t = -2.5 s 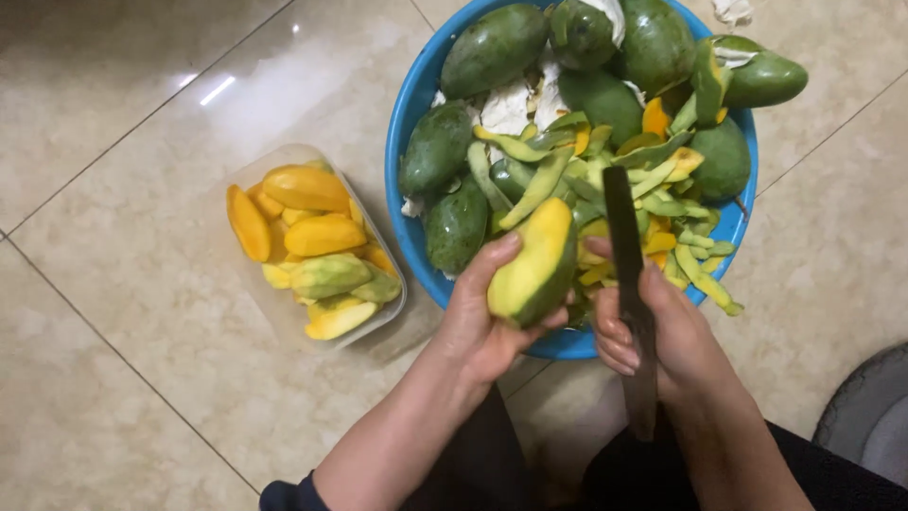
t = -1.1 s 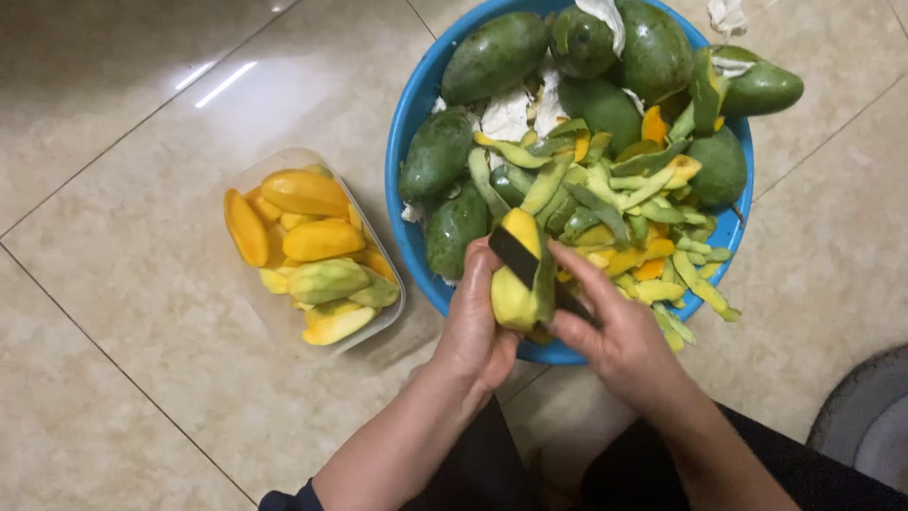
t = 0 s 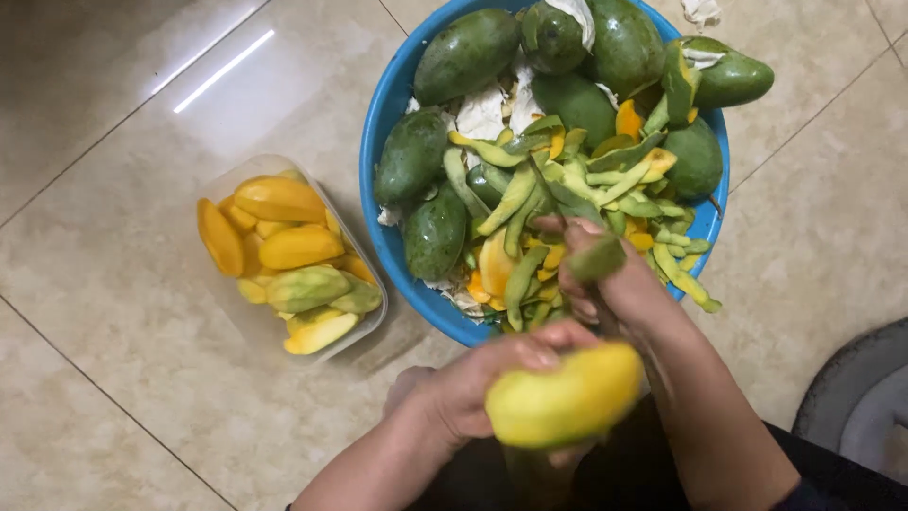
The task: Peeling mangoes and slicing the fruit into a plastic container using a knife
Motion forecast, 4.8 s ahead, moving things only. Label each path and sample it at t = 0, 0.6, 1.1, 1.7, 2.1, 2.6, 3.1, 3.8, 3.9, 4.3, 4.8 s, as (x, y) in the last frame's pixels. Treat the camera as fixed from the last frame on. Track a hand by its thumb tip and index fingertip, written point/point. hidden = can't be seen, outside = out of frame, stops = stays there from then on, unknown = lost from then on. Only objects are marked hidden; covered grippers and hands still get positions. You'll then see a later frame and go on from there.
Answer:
dark-bladed knife: (602, 305) (599, 339) (543, 339) (556, 307) (559, 308) (559, 279) (594, 281) (565, 336) (557, 301) (628, 281) (547, 338)
mango with exposed yellow flesh: (563, 396) (486, 260) (486, 264) (490, 266) (488, 273) (497, 294) (546, 362) (479, 255) (486, 262) (482, 246) (489, 254)
left hand: (547, 360)/(596, 356) (459, 237)/(476, 209) (453, 240)/(471, 215) (452, 240)/(473, 224) (471, 258)/(475, 219) (475, 273)/(494, 243) (526, 328)/(566, 312) (454, 234)/(474, 211) (471, 243)/(480, 214) (454, 226)/(470, 192) (459, 227)/(472, 203)
right hand: (576, 219)/(536, 223) (578, 329)/(538, 245) (510, 366)/(515, 277) (528, 330)/(542, 243) (540, 338)/(541, 257) (549, 297)/(538, 235) (613, 252)/(577, 283) (540, 361)/(553, 271) (539, 326)/(557, 248) (621, 280)/(621, 205) (511, 368)/(519, 274)

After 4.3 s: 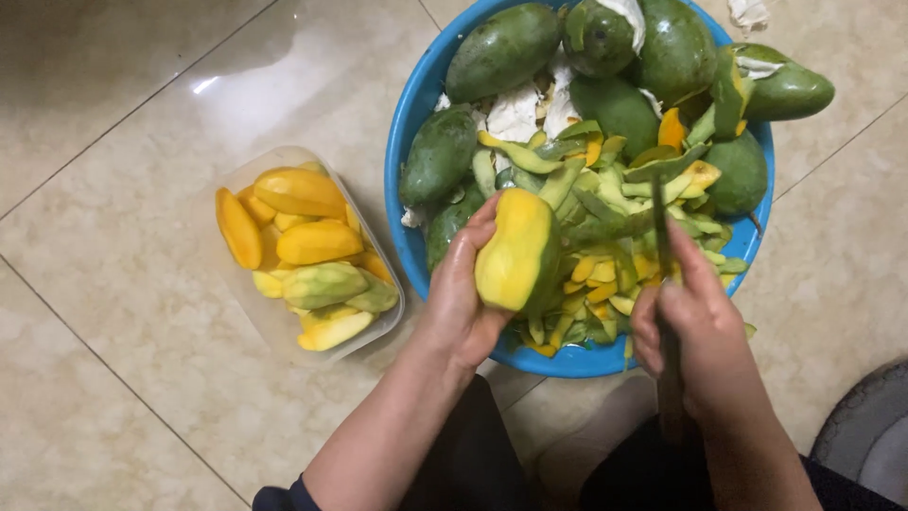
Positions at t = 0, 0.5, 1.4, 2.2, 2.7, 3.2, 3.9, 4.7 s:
dark-bladed knife: (667, 298) (581, 352) (594, 351) (589, 334) (594, 338) (596, 314) (623, 326) (552, 330)
mango with exposed yellow flesh: (516, 251) (524, 261) (531, 277) (518, 282) (503, 288) (515, 317) (506, 269) (494, 266)
left hand: (491, 230)/(507, 195) (497, 231)/(508, 207) (505, 252)/(517, 226) (495, 261)/(506, 239) (478, 261)/(482, 249) (502, 288)/(507, 266) (477, 244)/(503, 211) (465, 240)/(485, 215)
right hand: (662, 296)/(663, 218) (541, 379)/(556, 284) (560, 376)/(568, 308) (552, 358)/(562, 265) (558, 360)/(567, 274) (574, 338)/(568, 254) (638, 310)/(574, 250) (516, 359)/(530, 282)

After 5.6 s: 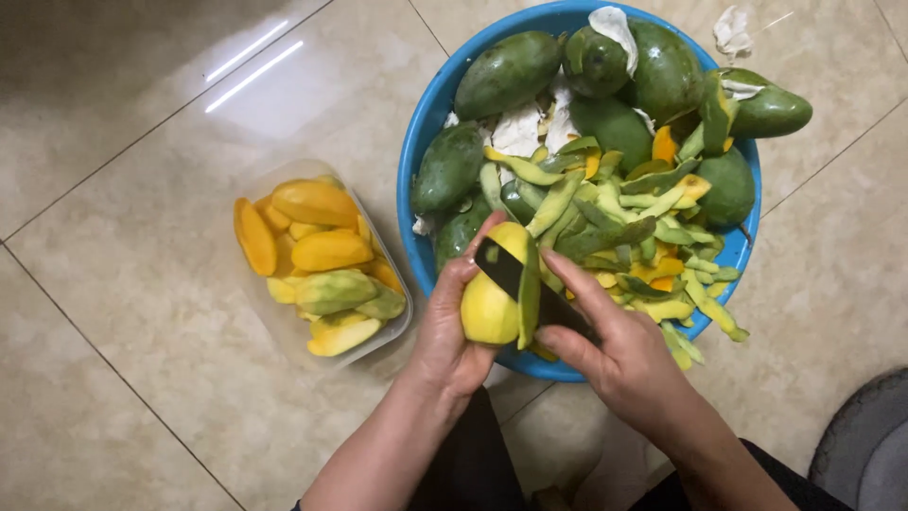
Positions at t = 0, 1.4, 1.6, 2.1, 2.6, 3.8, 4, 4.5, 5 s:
dark-bladed knife: (575, 321) (580, 349) (575, 316) (604, 311) (592, 279) (580, 392) (554, 352) (625, 313) (662, 334)
mango with exposed yellow flesh: (498, 284) (513, 274) (516, 286) (523, 312) (521, 330) (493, 383) (503, 403) (523, 394) (526, 344)
left hand: (477, 267)/(501, 215) (485, 248)/(521, 245) (485, 265)/(519, 262) (503, 281)/(533, 269) (500, 302)/(537, 287) (466, 364)/(521, 335) (468, 389)/(539, 373) (509, 408)/(587, 313) (533, 354)/(569, 235)
right hand: (544, 342)/(549, 257) (544, 370)/(571, 279) (539, 335)/(560, 245) (588, 264)/(564, 231) (577, 301)/(581, 231) (566, 430)/(535, 333) (574, 397)/(539, 333) (610, 341)/(658, 224) (648, 366)/(699, 251)

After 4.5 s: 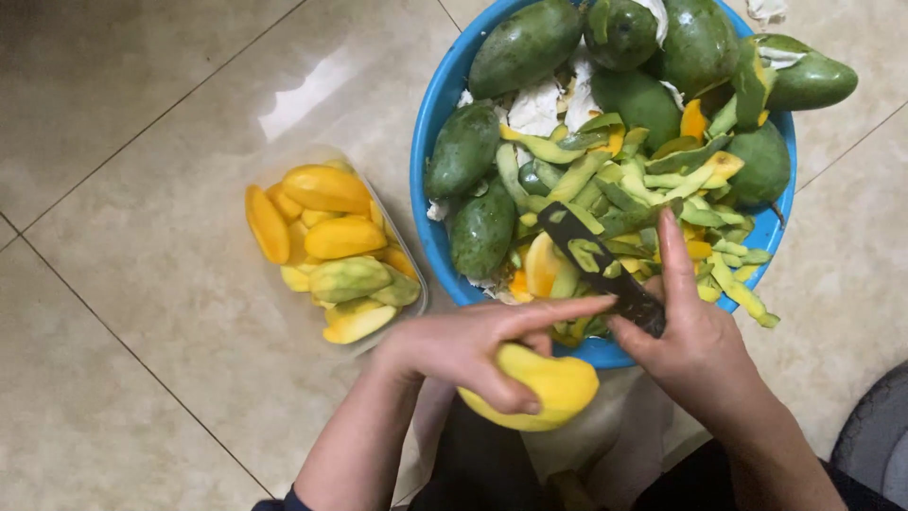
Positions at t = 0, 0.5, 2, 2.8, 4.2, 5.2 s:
dark-bladed knife: (636, 304) (674, 325) (462, 369) (475, 345) (440, 326) (404, 244)
mango with exposed yellow flesh: (532, 387) (534, 336) (425, 306) (443, 320) (405, 339) (360, 318)
left hand: (518, 401)/(598, 304) (542, 347)/(579, 224) (388, 275)/(419, 272) (386, 284)/(427, 275) (362, 319)/(404, 303) (348, 306)/(359, 263)
right hand: (621, 333)/(671, 212) (659, 357)/(713, 240) (457, 398)/(440, 299) (458, 378)/(451, 284) (420, 361)/(407, 273) (400, 272)/(405, 236)

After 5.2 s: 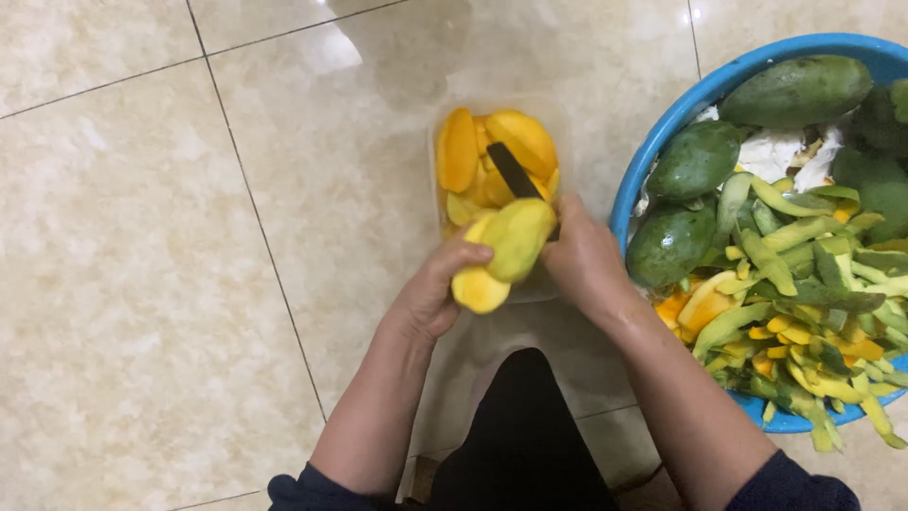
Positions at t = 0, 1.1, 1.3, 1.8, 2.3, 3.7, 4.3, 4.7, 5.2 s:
dark-bladed knife: (546, 217) (556, 296) (581, 239) (523, 205) (536, 311) (549, 305) (519, 257) (549, 231) (555, 276)
mango with exposed yellow flesh: (485, 267) (434, 199) (430, 210) (477, 235) (486, 229) (482, 256) (485, 290) (492, 283) (474, 248)
greenish-yellow mango slice: (518, 237) (532, 196) (532, 196) (503, 199) (528, 200) stops
thin pale yellow mango slice: hidden hidden hidden hidden hidden hidden (482, 265) (512, 186) (501, 179)
left hand: (490, 251)/(499, 215) (413, 184)/(411, 175) (408, 194)/(405, 174) (470, 217)/(462, 195) (442, 200)/(466, 180) (453, 222)/(483, 215) (460, 230)/(481, 233) (465, 246)/(486, 236) (458, 217)/(450, 192)
right hand: (534, 241)/(547, 210) (536, 319)/(550, 229) (560, 252)/(585, 181) (513, 225)/(537, 151) (533, 339)/(540, 245) (532, 322)/(541, 249) (499, 268)/(500, 215) (519, 223)/(539, 182) (549, 251)/(535, 200)

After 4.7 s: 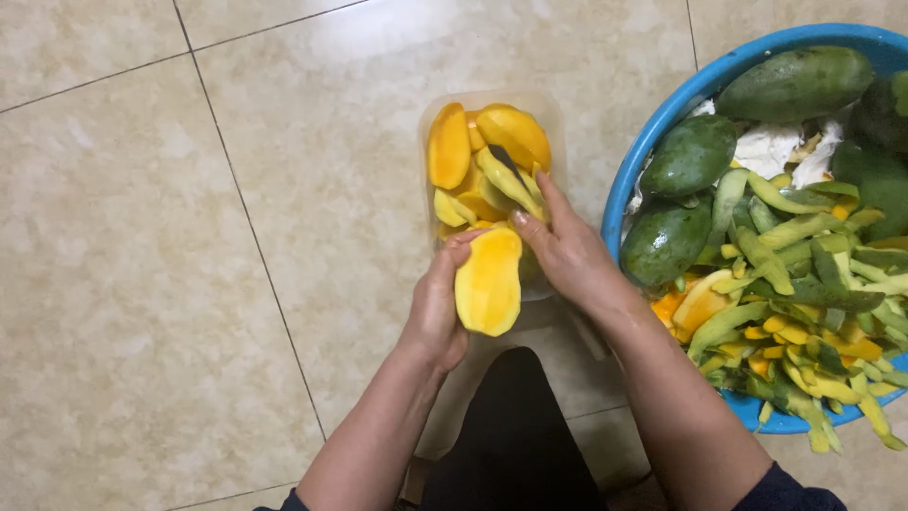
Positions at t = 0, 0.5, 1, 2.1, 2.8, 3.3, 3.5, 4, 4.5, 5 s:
dark-bladed knife: (546, 227) (552, 274) (537, 330) (549, 332) (532, 307) (544, 296) (546, 297) (562, 304) (549, 284) (548, 279)
mango with exposed yellow flesh: (488, 281) (470, 245) (504, 244) (507, 252) (512, 258) (513, 270) (512, 275) (523, 274) (504, 276) (499, 290)
left hand: (460, 244)/(482, 233) (453, 214)/(444, 189) (487, 214)/(507, 204) (494, 214)/(516, 212) (486, 213)/(500, 201) (473, 213)/(506, 214) (447, 212)/(513, 206) (514, 259)/(525, 208) (495, 238)/(524, 259) (482, 263)/(528, 277)
right hand: (515, 219)/(535, 177) (544, 249)/(530, 196) (505, 353)/(507, 252) (518, 354)/(530, 256) (525, 328)/(527, 243) (521, 319)/(527, 227) (532, 320)/(534, 234) (537, 331)/(533, 227) (523, 311)/(511, 215) (538, 300)/(527, 244)

